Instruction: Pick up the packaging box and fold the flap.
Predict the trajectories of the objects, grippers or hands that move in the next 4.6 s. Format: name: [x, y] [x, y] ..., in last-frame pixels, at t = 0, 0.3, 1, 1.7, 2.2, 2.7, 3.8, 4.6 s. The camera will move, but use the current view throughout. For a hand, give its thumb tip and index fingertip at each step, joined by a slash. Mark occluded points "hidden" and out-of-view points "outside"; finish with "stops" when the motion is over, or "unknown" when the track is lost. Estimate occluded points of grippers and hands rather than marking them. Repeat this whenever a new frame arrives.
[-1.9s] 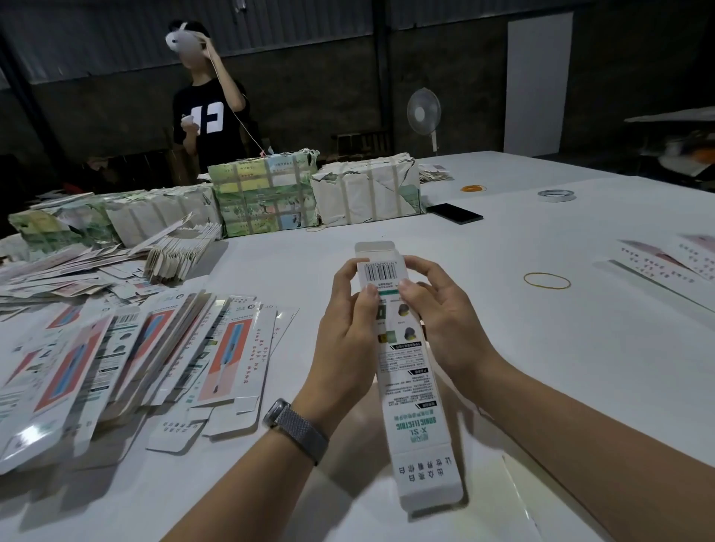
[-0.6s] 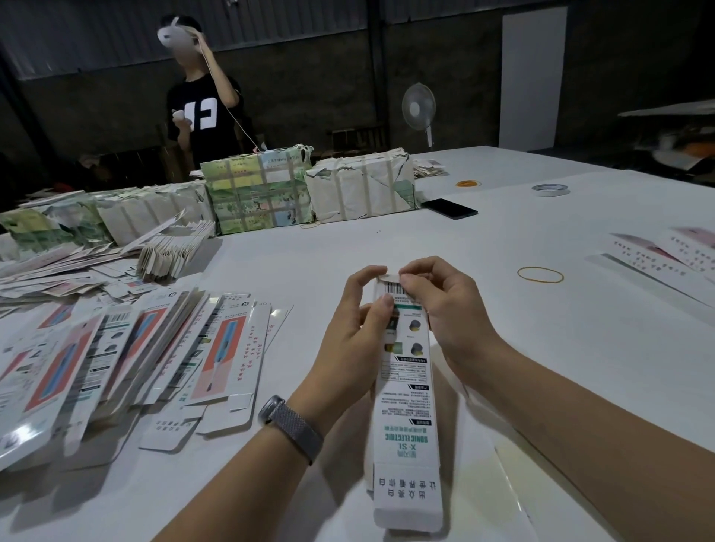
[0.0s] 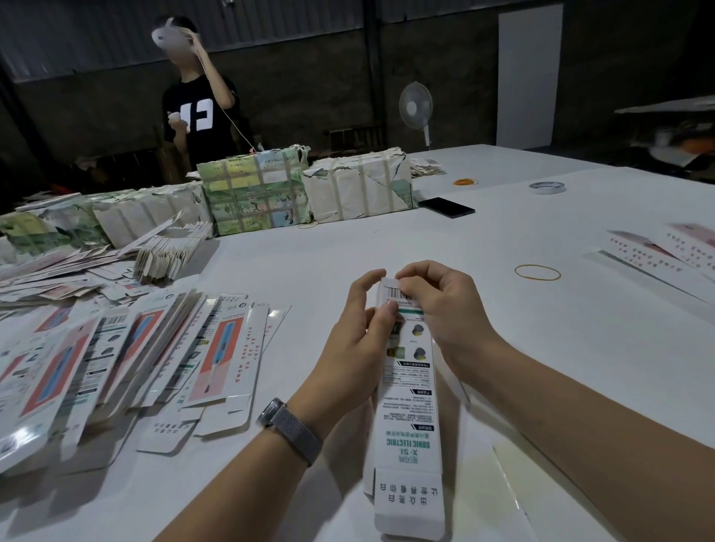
white toothbrush packaging box: [408, 402] [410, 403] [409, 404] [398, 383] [398, 384] [377, 324] outside hidden
white toothbrush packaging box: [228, 360] [228, 360] [228, 360] [228, 360] [228, 360] [228, 360] [228, 360] [242, 347]
left hand: [392, 299]/[391, 270] [394, 299]/[392, 268] [399, 300]/[398, 267] [373, 285]/[369, 264] [373, 287]/[370, 266] [328, 267]/[309, 259] [398, 322]/[415, 314] [278, 339]/[264, 314]
right hand: [399, 281]/[396, 282] [395, 278]/[392, 284] [405, 272]/[398, 281] [402, 267]/[399, 258] [400, 268]/[398, 270] [370, 292]/[372, 261] [672, 228]/[665, 218] [365, 323]/[351, 309]

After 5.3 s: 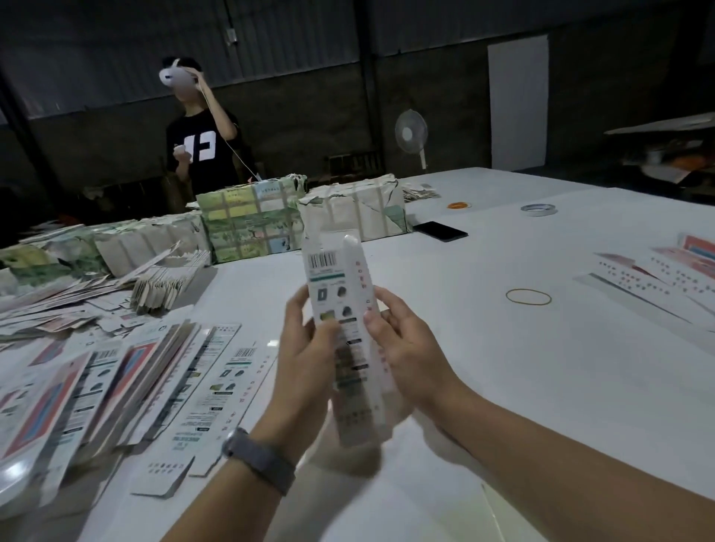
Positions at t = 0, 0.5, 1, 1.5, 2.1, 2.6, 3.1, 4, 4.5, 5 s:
white toothbrush packaging box: [349, 341] [341, 363] [372, 375] [359, 391] [369, 420] [372, 424] [387, 429] [397, 444] [399, 448] [390, 449]
left hand: [334, 319]/[334, 283] [307, 306]/[367, 312] [361, 316]/[380, 320] [337, 308]/[328, 285] [346, 315]/[348, 300] [359, 322]/[362, 309] [362, 324]/[366, 307] [381, 335]/[379, 317] [389, 341]/[388, 322] [394, 345]/[387, 314]
right hand: [364, 310]/[359, 287] [344, 334]/[339, 311] [370, 313]/[357, 300] [359, 329]/[354, 274] [373, 317]/[371, 297] [383, 311]/[384, 305] [382, 306]/[389, 287] [385, 306]/[391, 321] [384, 320]/[382, 330] [386, 318]/[382, 327]

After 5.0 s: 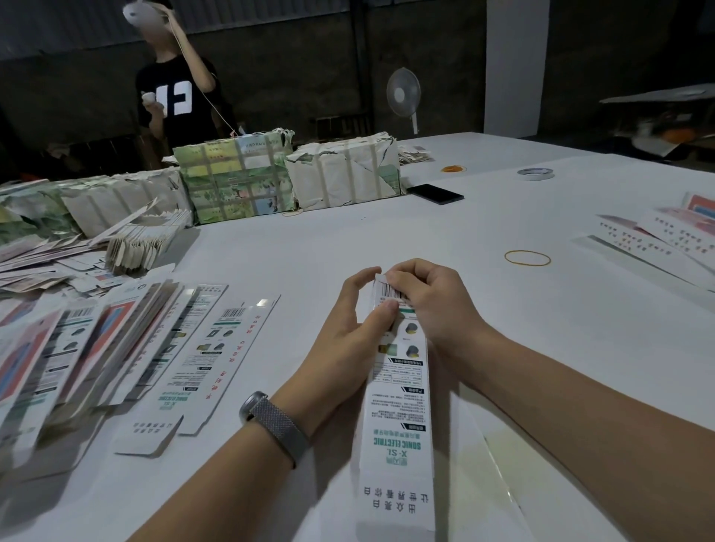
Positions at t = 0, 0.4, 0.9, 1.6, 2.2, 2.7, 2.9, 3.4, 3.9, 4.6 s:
white toothbrush packaging box: [398, 402] [397, 405] [399, 399] [400, 395] [401, 400] [402, 384] [396, 360] [489, 277] outside hidden
left hand: [397, 300]/[389, 269] [396, 303]/[390, 266] [382, 292]/[379, 273] [376, 292]/[374, 266] [374, 293]/[371, 277] [365, 284]/[361, 273] [349, 279]/[338, 273] [350, 279]/[337, 268] [391, 322]/[404, 319] [313, 305]/[323, 295]
right hand: [385, 275]/[382, 284] [393, 274]/[388, 279] [396, 267]/[390, 266] [387, 273]/[392, 272] [387, 270]/[391, 284] [378, 274]/[375, 271] [358, 313]/[349, 274] [459, 269]/[463, 222] outside [342, 314]/[324, 297]

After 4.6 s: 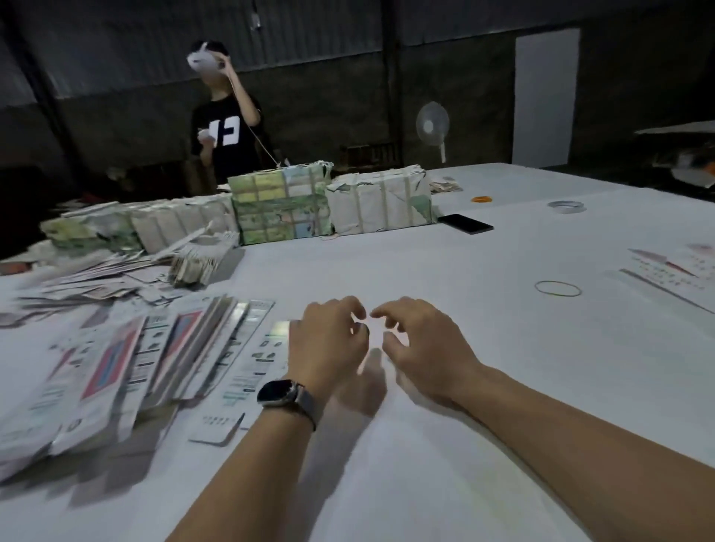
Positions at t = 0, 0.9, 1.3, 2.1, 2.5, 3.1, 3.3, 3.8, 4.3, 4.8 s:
white toothbrush packaging box: [251, 374] [282, 360] [303, 319] [387, 358] [404, 372] [407, 376] [408, 374] [415, 380] [417, 384] [424, 388]
left hand: [356, 323]/[365, 315] [305, 329]/[314, 300] [286, 278]/[302, 226] [367, 279]/[410, 290] [381, 297]/[394, 298] [382, 295]/[369, 279] [380, 295]/[377, 272] [384, 300]/[391, 281] [386, 304]/[397, 287] [389, 306]/[387, 289]
right hand: [382, 332]/[366, 316] [391, 341]/[377, 341] [382, 313]/[378, 294] [391, 304]/[386, 292] [392, 307]/[381, 300] [392, 306]/[382, 291] [389, 306]/[382, 283] [405, 293]/[395, 274] [408, 296]/[396, 290] [407, 295]/[414, 265]

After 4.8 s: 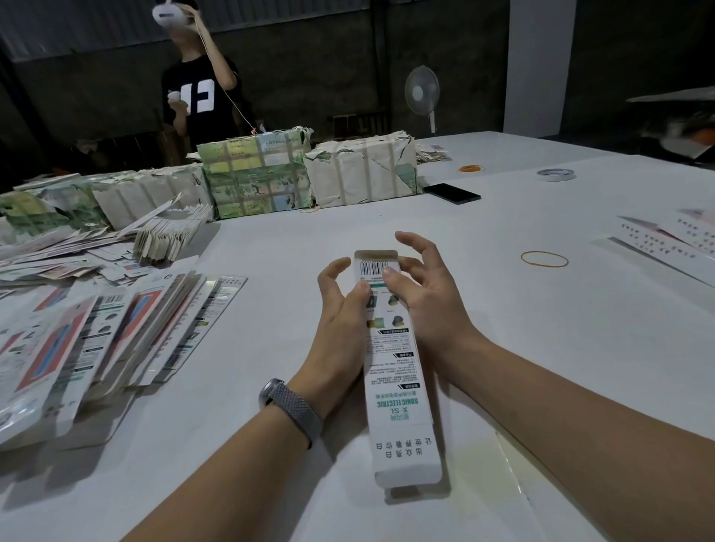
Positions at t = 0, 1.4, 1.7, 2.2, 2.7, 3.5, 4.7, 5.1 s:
white toothbrush packaging box: [395, 369] [400, 384] [395, 384] [398, 390] [398, 380] [398, 371] outside [638, 250]
left hand: [363, 279]/[361, 261] [384, 292]/[391, 277] [388, 292]/[394, 272] [392, 296]/[395, 267] [382, 286]/[379, 265] [369, 280]/[366, 261] [386, 287]/[402, 288] [394, 300]/[410, 301]
right hand: [384, 267]/[391, 235] [391, 275]/[385, 278] [396, 273]/[387, 275] [400, 275]/[388, 275] [399, 271]/[394, 256] [388, 270]/[398, 260] outside [518, 260]/[516, 254]

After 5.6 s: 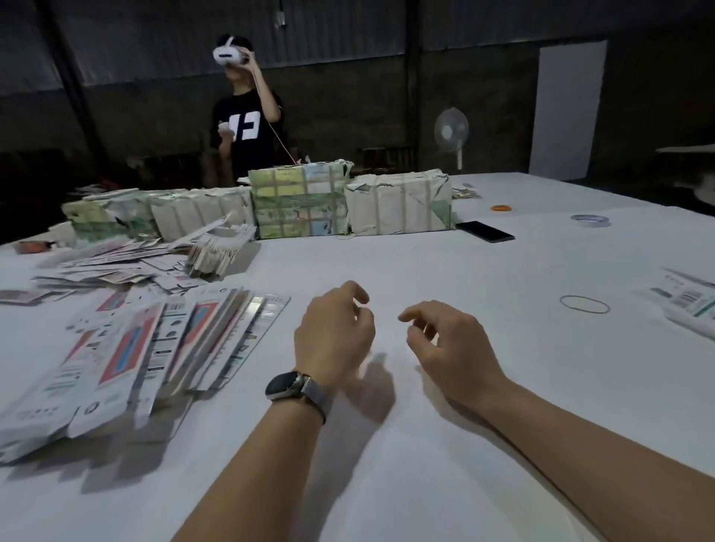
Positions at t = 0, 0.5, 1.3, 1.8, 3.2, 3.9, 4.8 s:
white toothbrush packaging box: hidden [226, 335] [355, 316] [408, 284] [413, 364] [419, 379] [428, 399]
left hand: [357, 306]/[366, 295] [239, 338]/[234, 308] [344, 290]/[363, 267] [407, 247]/[406, 215] [390, 281]/[419, 280] [396, 287]/[400, 266] [416, 304]/[412, 283]
right hand: [413, 327]/[397, 323] [407, 341]/[391, 339] [396, 327]/[395, 317] [419, 275]/[416, 252] [413, 297]/[414, 251] [422, 301]/[416, 260] [437, 294]/[433, 283]

